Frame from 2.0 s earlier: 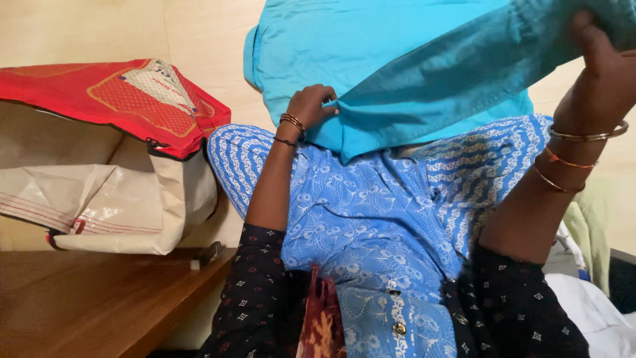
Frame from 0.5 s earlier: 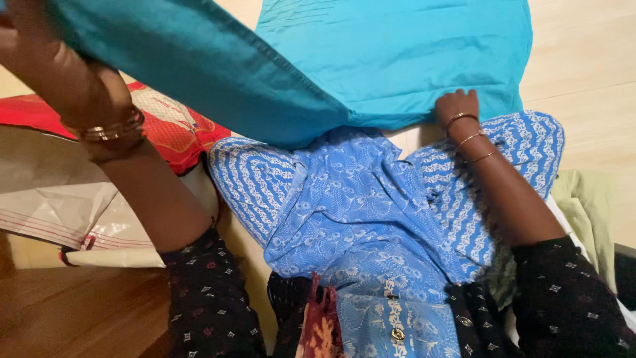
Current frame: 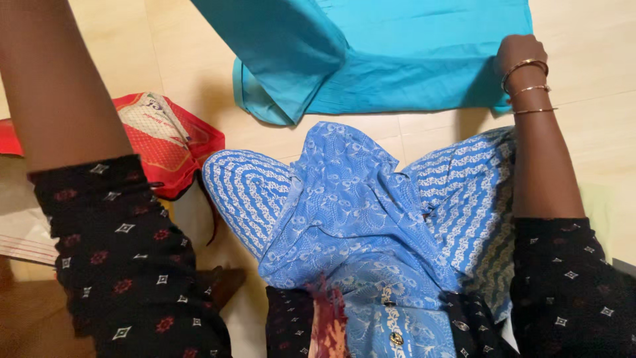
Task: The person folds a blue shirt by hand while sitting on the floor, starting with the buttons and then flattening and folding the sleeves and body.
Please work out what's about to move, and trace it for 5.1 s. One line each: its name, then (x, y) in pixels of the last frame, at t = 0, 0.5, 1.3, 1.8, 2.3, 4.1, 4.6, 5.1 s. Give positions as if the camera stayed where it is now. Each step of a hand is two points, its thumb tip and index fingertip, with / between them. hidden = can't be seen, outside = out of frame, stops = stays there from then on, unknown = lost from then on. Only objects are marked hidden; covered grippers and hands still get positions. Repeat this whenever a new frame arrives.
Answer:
turquoise blue shirt: (388, 35) (385, 32) (380, 27) (373, 26) (382, 29) (386, 22) (398, 28) (399, 40)
right hand: (504, 55)/(508, 55) (538, 23)/(488, 31) outside outside outside unknown

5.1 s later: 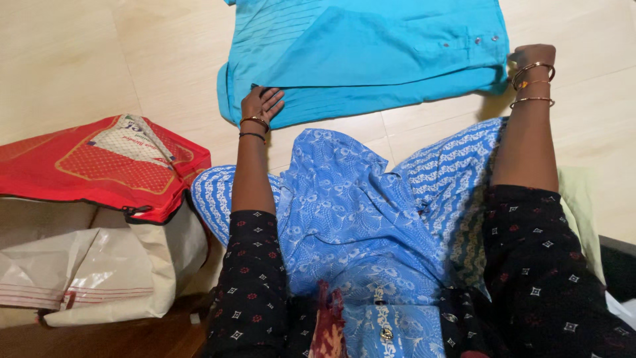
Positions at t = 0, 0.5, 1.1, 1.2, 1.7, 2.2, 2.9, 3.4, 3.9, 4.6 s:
turquoise blue shirt: (363, 45) (372, 48) (371, 50) (370, 48) (381, 37) (363, 42) (364, 41) (361, 40) (356, 42) (363, 43)
left hand: (259, 86)/(266, 87) (263, 113)/(244, 111) (248, 119)/(240, 117) (254, 118)/(233, 119) (253, 121)/(242, 116) (285, 106)/(281, 104) (275, 78)/(282, 85) (265, 73)/(275, 81) (264, 94)/(268, 97) (243, 95)/(238, 92)
right hand: (502, 47)/(512, 56) (485, 86)/(502, 81) (525, 61)/(529, 66) (510, 58)/(519, 72) (515, 33)/(520, 26) (445, 59)/(457, 38) (462, 48)/(464, 49) (468, 47)/(465, 43) (465, 58)/(468, 42) (493, 51)/(515, 45)

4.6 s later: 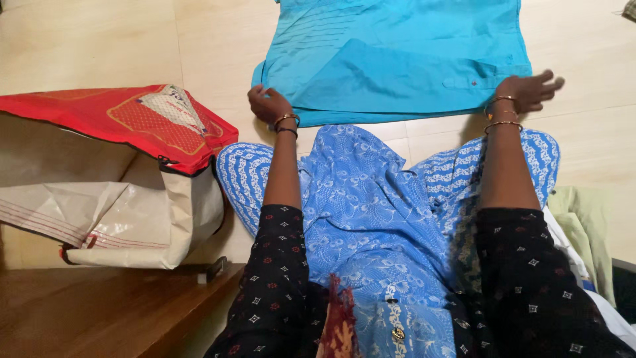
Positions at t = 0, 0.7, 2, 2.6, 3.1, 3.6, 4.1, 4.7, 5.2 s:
turquoise blue shirt: (393, 55) (390, 55) (390, 55) (390, 55) (390, 55) (385, 59) (390, 61) (389, 74) (389, 74)
left hand: (269, 93)/(265, 89) (352, 99)/(347, 72) (384, 205)/(358, 199) (389, 182)/(381, 160) (391, 181)/(367, 187) (338, 119)/(338, 108) (303, 144)/(299, 123) (360, 104)/(358, 79) (367, 110)/(365, 85)
right hand: (519, 76)/(542, 73) (357, 93)/(362, 67) (428, 72)/(440, 57) (428, 75)/(437, 69) (391, 76)/(397, 65) (397, 102)/(411, 73) (419, 102)/(458, 75) (385, 97)/(394, 72) (459, 70)/(486, 56)

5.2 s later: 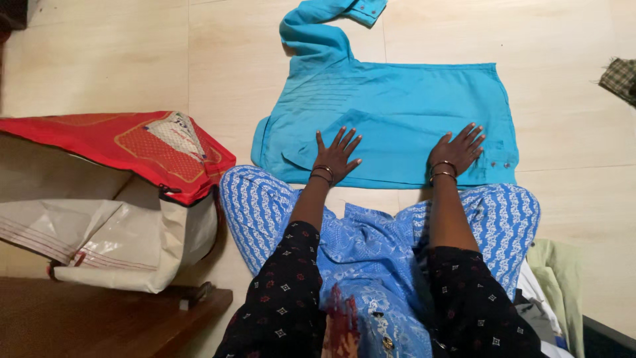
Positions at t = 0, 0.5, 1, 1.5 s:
right hand: (449, 131)/(474, 122) (366, 135)/(368, 112) (486, 76)/(507, 60) (375, 16)/outside

